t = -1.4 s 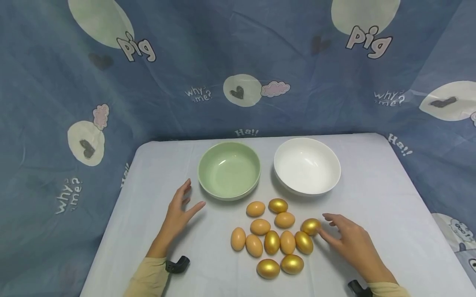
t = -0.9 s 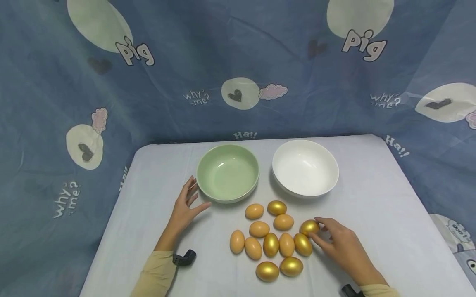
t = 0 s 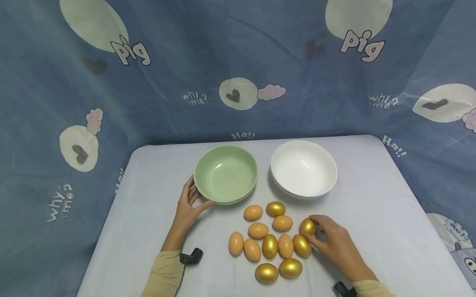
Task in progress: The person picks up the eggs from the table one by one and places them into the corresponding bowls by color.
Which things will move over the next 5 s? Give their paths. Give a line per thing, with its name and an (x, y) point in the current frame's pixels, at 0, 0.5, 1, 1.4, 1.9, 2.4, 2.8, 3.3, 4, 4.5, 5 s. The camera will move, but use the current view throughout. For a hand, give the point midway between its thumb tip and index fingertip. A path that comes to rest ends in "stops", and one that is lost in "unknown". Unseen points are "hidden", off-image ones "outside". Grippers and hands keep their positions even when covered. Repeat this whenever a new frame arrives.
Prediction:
golden egg: (307, 227) (308, 227) (308, 223) (299, 217) (288, 210) (277, 202) (268, 195) (257, 188) (239, 180) (229, 176) (221, 173)
right hand: (298, 226) (298, 226) (299, 223) (290, 218) (279, 211) (267, 204) (259, 197) (248, 190) (230, 181) (220, 177) (212, 173)

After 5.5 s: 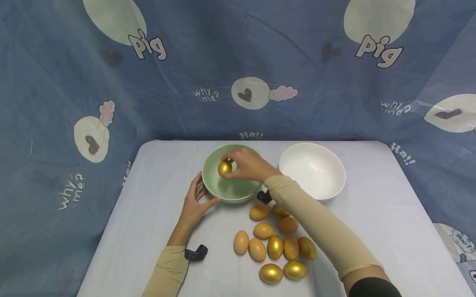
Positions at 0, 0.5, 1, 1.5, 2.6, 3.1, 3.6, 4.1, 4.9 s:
golden egg: (225, 168) (218, 168) (216, 171) (215, 174) (217, 174) (225, 172) stops
right hand: (216, 168) (210, 169) (210, 172) (211, 175) (210, 174) (213, 171) (224, 186) (238, 206) (260, 238)

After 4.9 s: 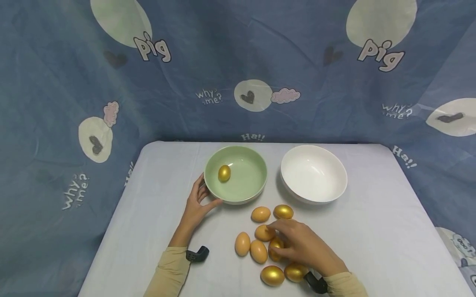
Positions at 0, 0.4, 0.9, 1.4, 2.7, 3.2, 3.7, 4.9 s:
golden egg: (276, 250) (277, 251) (277, 252) (277, 253) (275, 239) (270, 229) (265, 217) (250, 186)
right hand: (262, 240) (264, 245) (265, 250) (265, 251) (263, 241) (258, 230) (254, 218) (240, 188)

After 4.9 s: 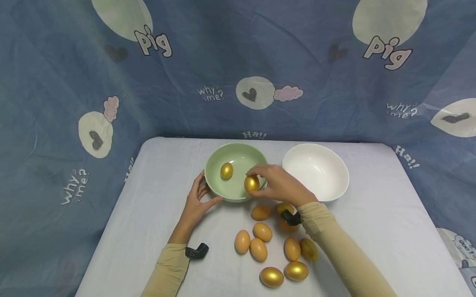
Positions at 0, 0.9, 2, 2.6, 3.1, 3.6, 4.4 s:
golden egg: (251, 184) (242, 170) (236, 164) (234, 167) (234, 168) stops
right hand: (240, 186) (230, 171) (226, 165) (225, 167) (227, 168) (226, 163) (234, 182)

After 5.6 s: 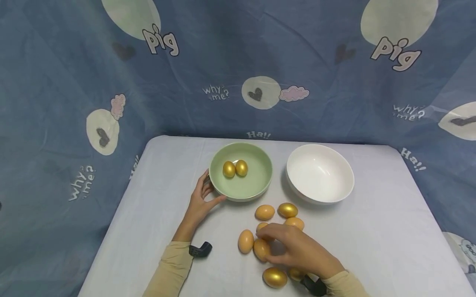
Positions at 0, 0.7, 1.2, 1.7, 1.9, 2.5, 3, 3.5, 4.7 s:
golden egg: (275, 277) (275, 277) (275, 277) (275, 276) (275, 268) (274, 234) (266, 216) (257, 200) (239, 171)
right hand: (254, 249) (259, 276) (262, 280) (261, 278) (262, 270) (262, 237) (257, 219) (245, 202) (229, 171)

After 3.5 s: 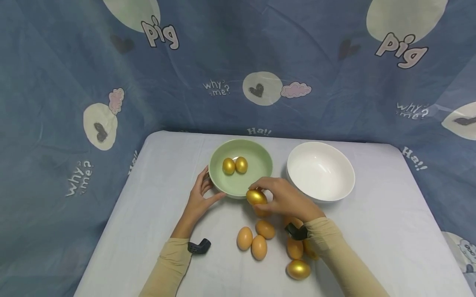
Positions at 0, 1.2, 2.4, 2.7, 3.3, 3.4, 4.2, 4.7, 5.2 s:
golden egg: (257, 198) (239, 168) (234, 157) (234, 160) stops
right hand: (245, 199) (228, 169) (224, 159) (226, 161) (227, 158) (227, 157) (246, 172) (264, 202) (280, 228)

